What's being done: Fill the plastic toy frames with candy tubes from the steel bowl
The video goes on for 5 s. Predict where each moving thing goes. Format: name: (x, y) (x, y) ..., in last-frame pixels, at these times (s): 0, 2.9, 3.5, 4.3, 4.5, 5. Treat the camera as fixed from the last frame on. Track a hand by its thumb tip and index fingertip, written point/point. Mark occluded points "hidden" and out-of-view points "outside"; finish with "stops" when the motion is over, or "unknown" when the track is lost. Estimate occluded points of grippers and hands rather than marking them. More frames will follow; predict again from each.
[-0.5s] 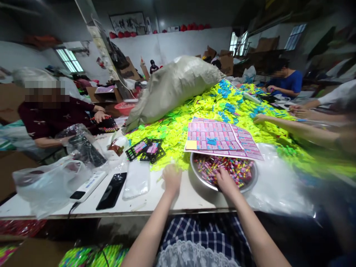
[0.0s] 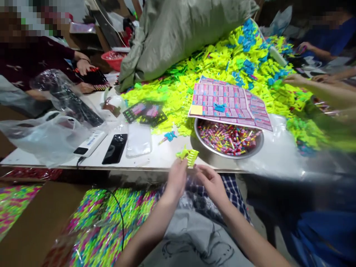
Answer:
yellow plastic toy frame: (188, 156) (187, 192) (186, 178) (190, 172) stops
pink candy tube: hidden hidden (224, 153) (198, 178) stops
left hand: (188, 158)/(190, 155) (191, 196)/(189, 192) (192, 184)/(188, 178) (195, 177)/(194, 172) (195, 178)/(193, 172) (197, 178)/(196, 174)
right hand: (196, 173)/(193, 168) (241, 122)/(240, 124) (225, 151)/(220, 151) (199, 177)/(195, 178) (200, 177)/(194, 179) (200, 180)/(195, 179)

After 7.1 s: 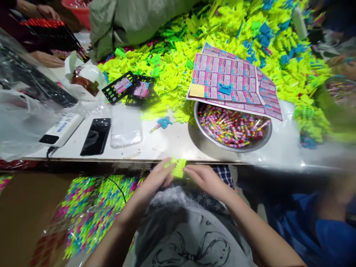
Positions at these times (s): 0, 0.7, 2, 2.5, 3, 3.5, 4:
yellow plastic toy frame: (178, 167) hidden (165, 136) stops
yellow plastic toy frame: hidden hidden (185, 150) (192, 158) (187, 166) (182, 169) (182, 168)
pink candy tube: hidden hidden (201, 155) (202, 164) (204, 174) (198, 177) (195, 174)
left hand: (177, 163)/(177, 165) (163, 126)/(162, 120) (194, 156)/(184, 146) (199, 167)/(192, 145) (195, 173)/(191, 162) (189, 177)/(186, 168) (188, 174)/(186, 169)
right hand: (189, 171)/(182, 172) (234, 134)/(235, 130) (204, 163)/(206, 158) (207, 166)/(201, 168) (198, 183)/(193, 178) (191, 181)/(185, 174) (194, 181)/(187, 161)

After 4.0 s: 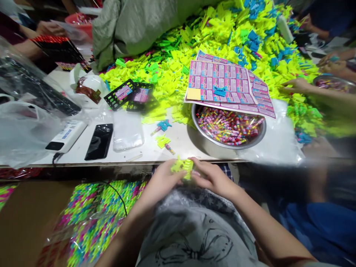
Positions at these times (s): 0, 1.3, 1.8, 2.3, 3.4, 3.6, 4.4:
yellow plastic toy frame: (182, 168) (162, 141) stops
pink candy tube: (195, 174) hidden (168, 148) stops
left hand: (188, 171)/(186, 167) (165, 143)/(161, 135) (167, 124)/(167, 116) (176, 103)/(180, 101) (173, 108)/(172, 112) (169, 101)/(169, 107) (186, 190)/(196, 186)
right hand: (194, 178)/(186, 160) (229, 135)/(226, 125) (223, 128)/(217, 125) (220, 130)/(214, 129) (220, 125)/(218, 117) (221, 122)/(221, 117) (217, 145)/(215, 138)

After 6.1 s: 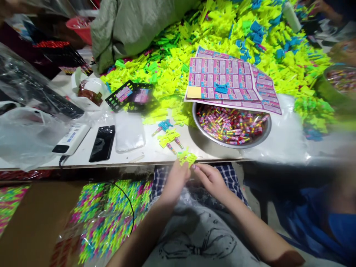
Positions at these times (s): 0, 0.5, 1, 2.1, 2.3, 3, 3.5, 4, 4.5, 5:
yellow plastic toy frame: (186, 157) (185, 156) (180, 153) (163, 127) stops
green plastic toy frame: hidden hidden hidden hidden hidden (185, 39) (199, 164) (197, 164) (202, 167) (200, 168)
pink candy tube: (194, 167) (193, 164) hidden (163, 134) stops
pink candy tube: hidden hidden hidden hidden hidden hidden hidden (217, 154) (213, 170) (213, 171)
left hand: (189, 161)/(190, 163) (190, 160)/(187, 163) (186, 156)/(183, 154) (160, 87)/(162, 85) (175, 71)/(176, 65) (184, 37)/(175, 29) (204, 163)/(194, 154) (204, 166)/(195, 158) (207, 167)/(208, 164) (207, 168)/(206, 164)
right hand: (196, 171)/(189, 170) (195, 168)/(189, 168) (189, 161)/(186, 168) (242, 121)/(232, 121) (241, 125)/(232, 122) (243, 122)/(236, 120) (237, 122)/(237, 123) (219, 155)/(217, 152) (216, 169)/(210, 170) (213, 171)/(211, 171)

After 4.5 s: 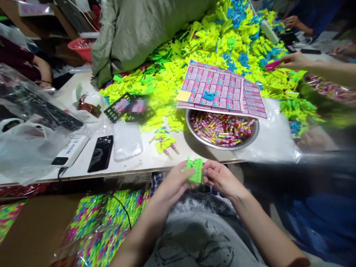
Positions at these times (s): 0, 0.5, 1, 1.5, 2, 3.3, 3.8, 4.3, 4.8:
green plastic toy frame: (194, 170) (193, 171) (194, 167) (195, 165) (196, 165) (211, 164) (209, 168) (189, 159) (157, 136)
pink candy tube: (205, 172) (205, 173) (206, 170) (209, 169) (209, 166) (229, 165) (226, 171) (201, 158) (170, 137)
left hand: (199, 169)/(200, 166) (199, 170)/(199, 167) (198, 168)/(195, 164) (201, 166)/(202, 162) (201, 166)/(201, 161) (214, 164)/(214, 165) (213, 168)/(211, 165) (191, 159)/(189, 159) (159, 133)/(154, 128)
right hand: (207, 170)/(203, 172) (205, 173)/(203, 173) (206, 170)/(205, 169) (210, 168)/(207, 166) (208, 164)/(209, 165) (225, 155)/(226, 161) (222, 157)/(225, 166) (204, 150)/(204, 149) (226, 125)/(227, 123)

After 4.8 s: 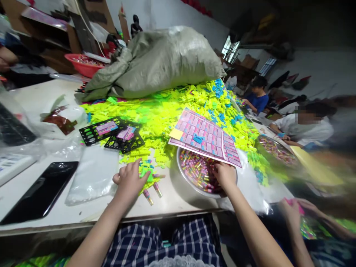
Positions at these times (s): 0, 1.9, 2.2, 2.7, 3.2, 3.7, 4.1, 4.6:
green plastic toy frame: (146, 174) (152, 171) stops
green plastic toy frame: hidden hidden (180, 176) (182, 220) (176, 207) (183, 211) (183, 211) (187, 215)
pink candy tube: hidden (217, 190) (206, 194) (193, 207) (188, 216) (192, 219) (193, 221) (198, 225)
right hand: (215, 170)/(215, 168) (215, 191)/(212, 185) (208, 197)/(202, 186) (189, 215)/(186, 211) (189, 222)/(182, 214) (195, 222)/(184, 222) (195, 225)/(184, 218) (196, 233)/(188, 220)

